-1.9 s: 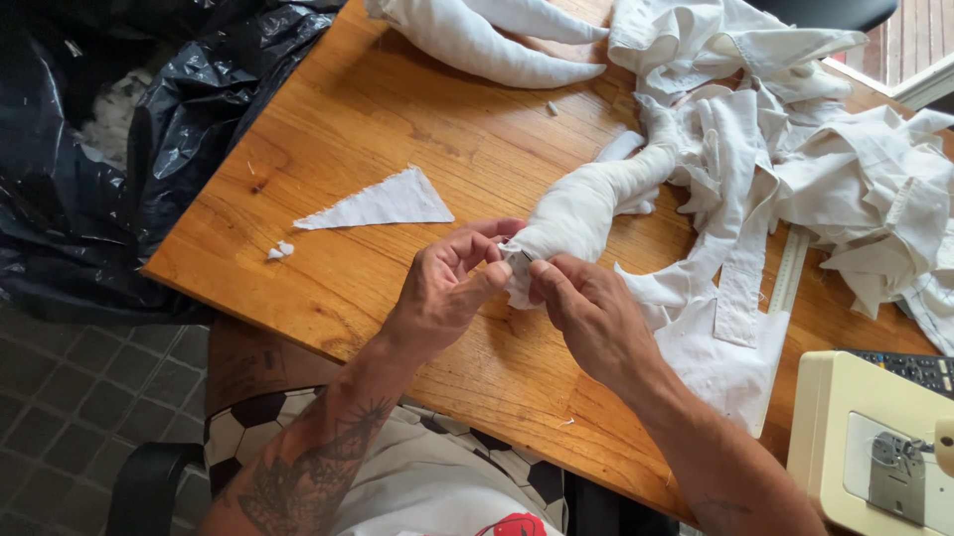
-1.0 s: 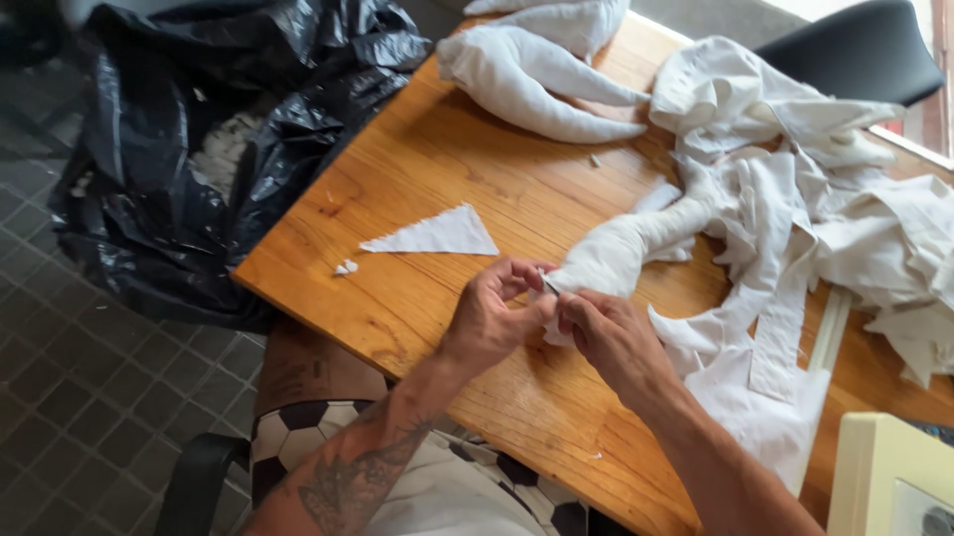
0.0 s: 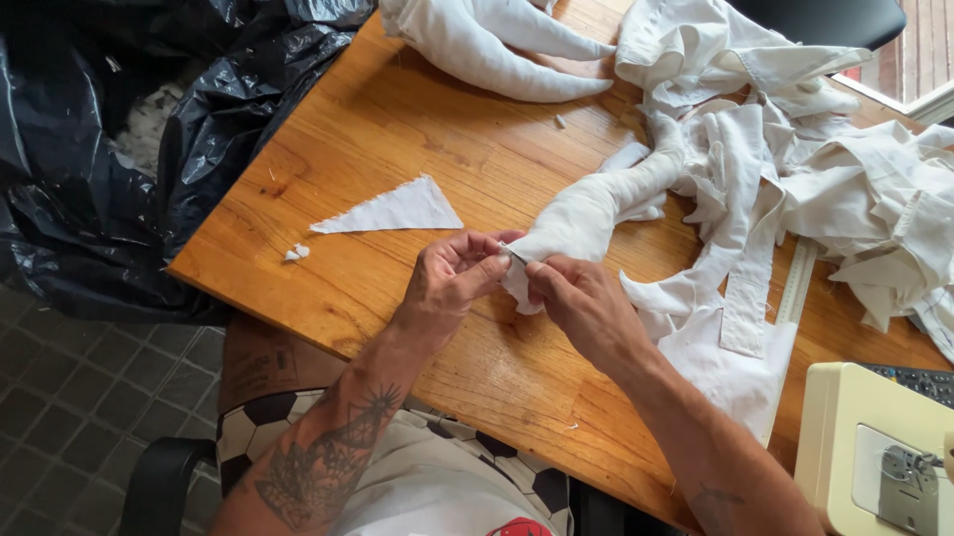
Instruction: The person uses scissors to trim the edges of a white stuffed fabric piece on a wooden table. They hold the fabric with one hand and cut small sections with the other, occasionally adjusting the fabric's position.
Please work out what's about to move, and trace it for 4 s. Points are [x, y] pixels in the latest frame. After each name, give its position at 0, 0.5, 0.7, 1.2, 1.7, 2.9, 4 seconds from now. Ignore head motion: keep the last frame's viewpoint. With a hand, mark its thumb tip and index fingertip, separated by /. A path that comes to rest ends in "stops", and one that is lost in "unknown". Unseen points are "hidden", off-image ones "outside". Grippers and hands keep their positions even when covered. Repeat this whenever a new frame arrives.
left hand: [511, 256]/[507, 256] [516, 255]/[509, 252] [512, 255]/[506, 254] [510, 257]/[501, 257] [512, 261]/[505, 258] [508, 263]/[496, 262] [498, 257]/[488, 261]

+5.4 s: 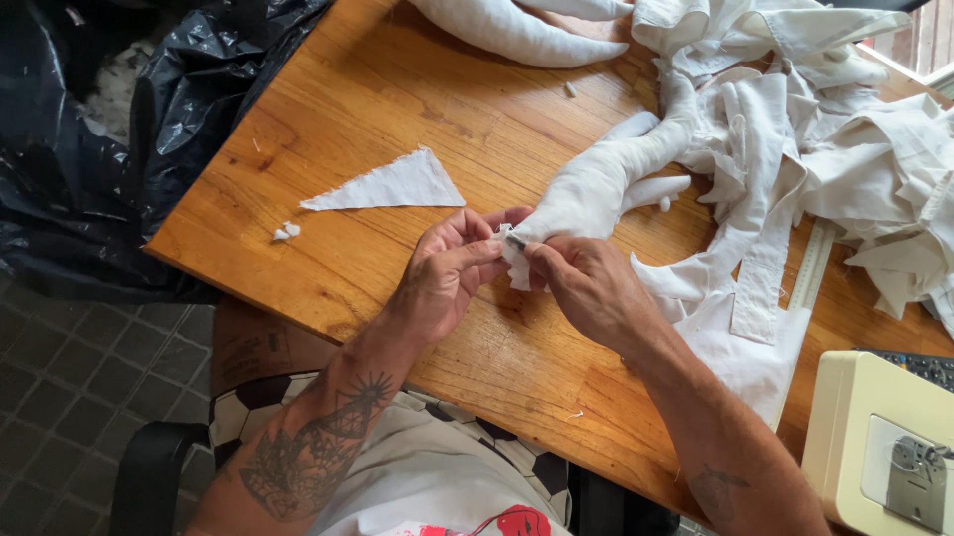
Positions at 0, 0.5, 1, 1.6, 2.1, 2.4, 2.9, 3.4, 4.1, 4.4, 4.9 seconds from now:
white stuffed fabric piece: [599, 174] [595, 167] [615, 175] [596, 185] [609, 197] [629, 230] [651, 234] [656, 241] [647, 247] stops
small blue-handled scissors: [519, 244] [531, 243] [581, 255] [582, 271] [619, 291] [641, 330] [632, 377] [591, 364] [586, 363] stops
left hand: [505, 242]/[492, 245] [501, 224]/[490, 225] [524, 265]/[516, 248] [518, 277]/[524, 281] [544, 311]/[533, 300] [587, 366]/[553, 322] [592, 359]/[588, 353] [581, 368]/[578, 363] [565, 371]/[562, 369] stops
right hand: [525, 244]/[534, 285] [540, 249]/[545, 278] [550, 256]/[563, 257] [543, 267]/[550, 263] [584, 281]/[583, 279] [609, 332]/[608, 327] [641, 393]/[613, 392] [602, 376]/[585, 413] [596, 376]/[587, 421] stops

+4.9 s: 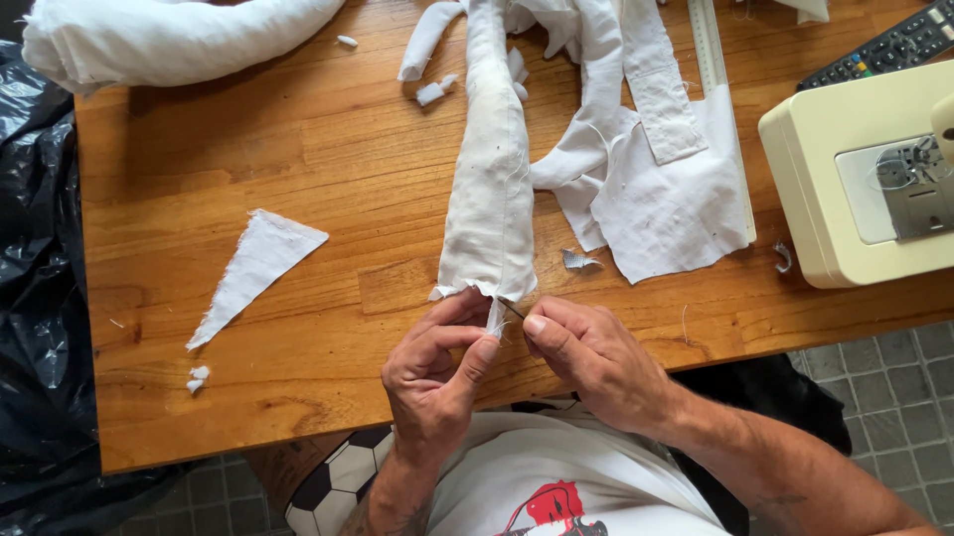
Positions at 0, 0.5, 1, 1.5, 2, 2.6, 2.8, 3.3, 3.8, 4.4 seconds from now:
small blue-handled scissors: [514, 310] [514, 309] [516, 311] [547, 320] [559, 247] [538, 318] [530, 305] [526, 300] [544, 307] [525, 304]
left hand: [492, 342]/[492, 337] [492, 341]/[492, 337] [491, 342]/[493, 339] [484, 336]/[486, 333] [462, 336]/[466, 342] [485, 342]/[481, 344] [486, 343]/[482, 345] [479, 347]/[475, 349] [478, 333]/[464, 352] [484, 345]/[463, 344]
right hand: [531, 322]/[554, 360] [530, 316]/[551, 355] [530, 319]/[550, 355] [508, 351]/[530, 327] [528, 266]/[534, 265] [555, 331]/[563, 358] [543, 312]/[559, 355] [542, 308]/[560, 350] [548, 289]/[535, 334] [540, 319]/[552, 356]

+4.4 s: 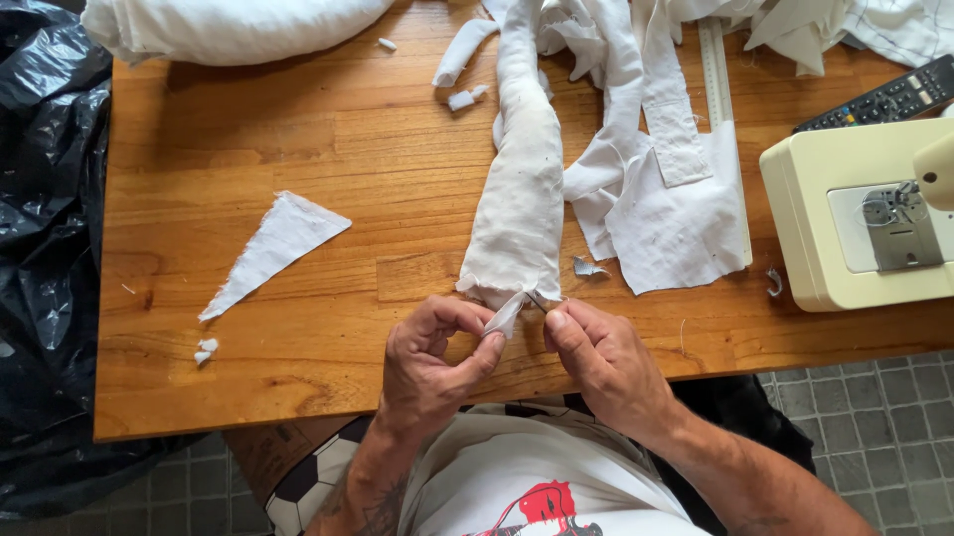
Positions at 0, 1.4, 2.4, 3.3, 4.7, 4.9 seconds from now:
small blue-handled scissors: [540, 304] [563, 284] [572, 263] [532, 299] [562, 248] [563, 250]
left hand: [500, 338]/[481, 335] [527, 307]/[523, 314] [507, 305]/[505, 309] [509, 313]/[500, 323] [491, 310]/[487, 319] [491, 310]/[487, 319]
right hand: [554, 319]/[560, 356] [539, 286]/[544, 279] [548, 266]/[544, 263] [545, 305]/[556, 344] [542, 249]/[545, 247] [541, 256]/[545, 256]

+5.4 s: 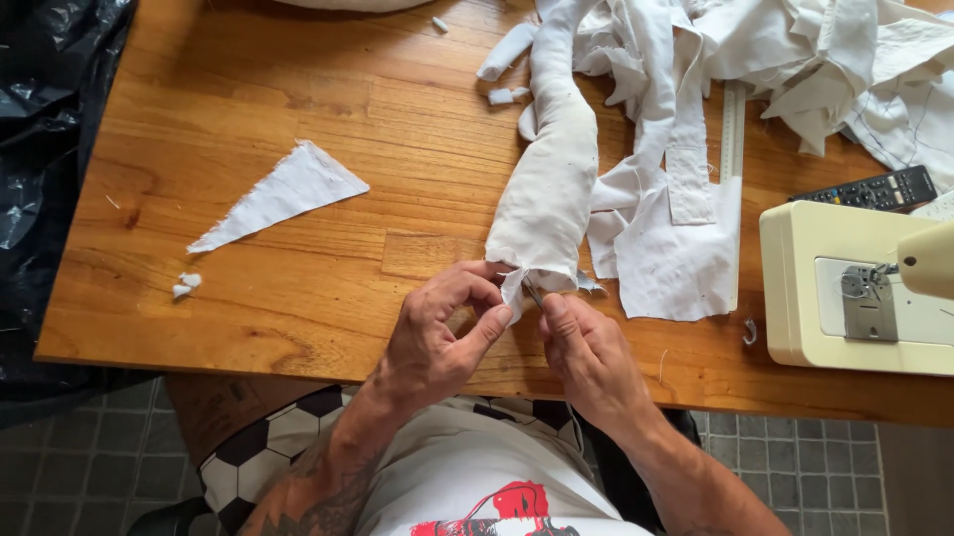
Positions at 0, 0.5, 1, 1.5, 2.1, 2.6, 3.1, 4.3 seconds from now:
small blue-handled scissors: [535, 296] [532, 290] [571, 305] [589, 241] [521, 284] [521, 270] [520, 271] [557, 258]
left hand: [513, 305]/[503, 311] [510, 307]/[502, 311] [509, 307]/[499, 311] [486, 308]/[473, 322] [480, 312]/[466, 319] [487, 312]/[470, 321] [476, 319]/[462, 328] [514, 304]/[477, 260]
right hand: [550, 299]/[541, 350] [537, 293]/[537, 339] [532, 306]/[557, 313] [569, 241]/[568, 240] [533, 294]/[521, 336] [530, 276]/[526, 325] [531, 283]/[525, 330] [525, 259]/[531, 244]

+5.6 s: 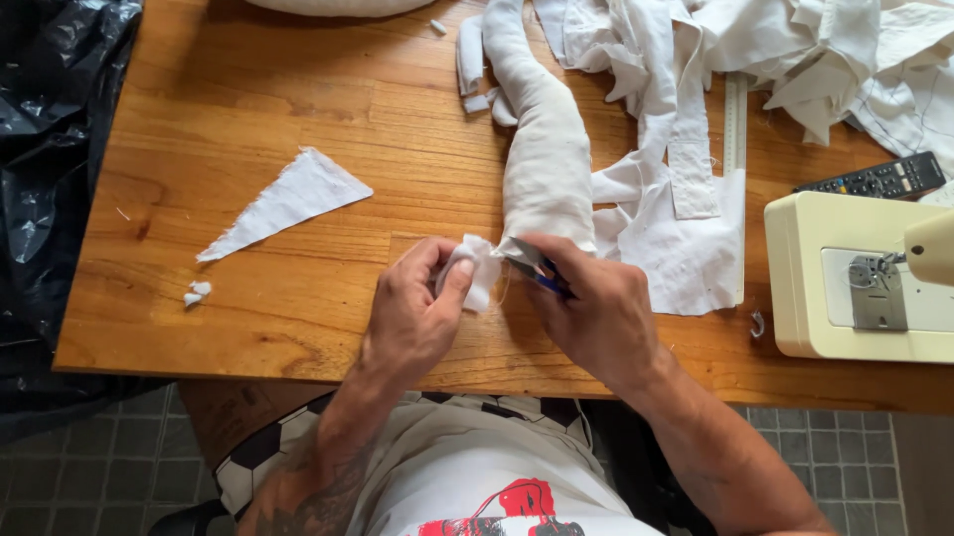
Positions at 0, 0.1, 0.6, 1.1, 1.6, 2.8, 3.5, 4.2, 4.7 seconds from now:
white stuffed fabric piece: [547, 143] [547, 146] [540, 140] [533, 142] [532, 140] [530, 161] [520, 159] [520, 164] [517, 168]
small blue-handled scissors: [538, 268] [523, 261] [532, 242] [531, 246] [522, 249] [509, 304] [501, 300] [490, 305] [496, 313]
left hand: [467, 262]/[475, 267] [459, 246]/[475, 254] [496, 250]/[489, 269] [481, 243]/[473, 261] [477, 264]/[472, 237] [494, 305]/[492, 304] [475, 307]/[488, 301] [468, 320]/[483, 308] [460, 324]/[475, 314]
right hand: [522, 271]/[521, 250] [528, 260]/[519, 243] [522, 254]/[528, 232] [516, 252]/[519, 245] [510, 258]/[518, 248] [522, 315]/[544, 358] [513, 306]/[527, 355] [502, 308]/[524, 355] [503, 318]/[538, 361]

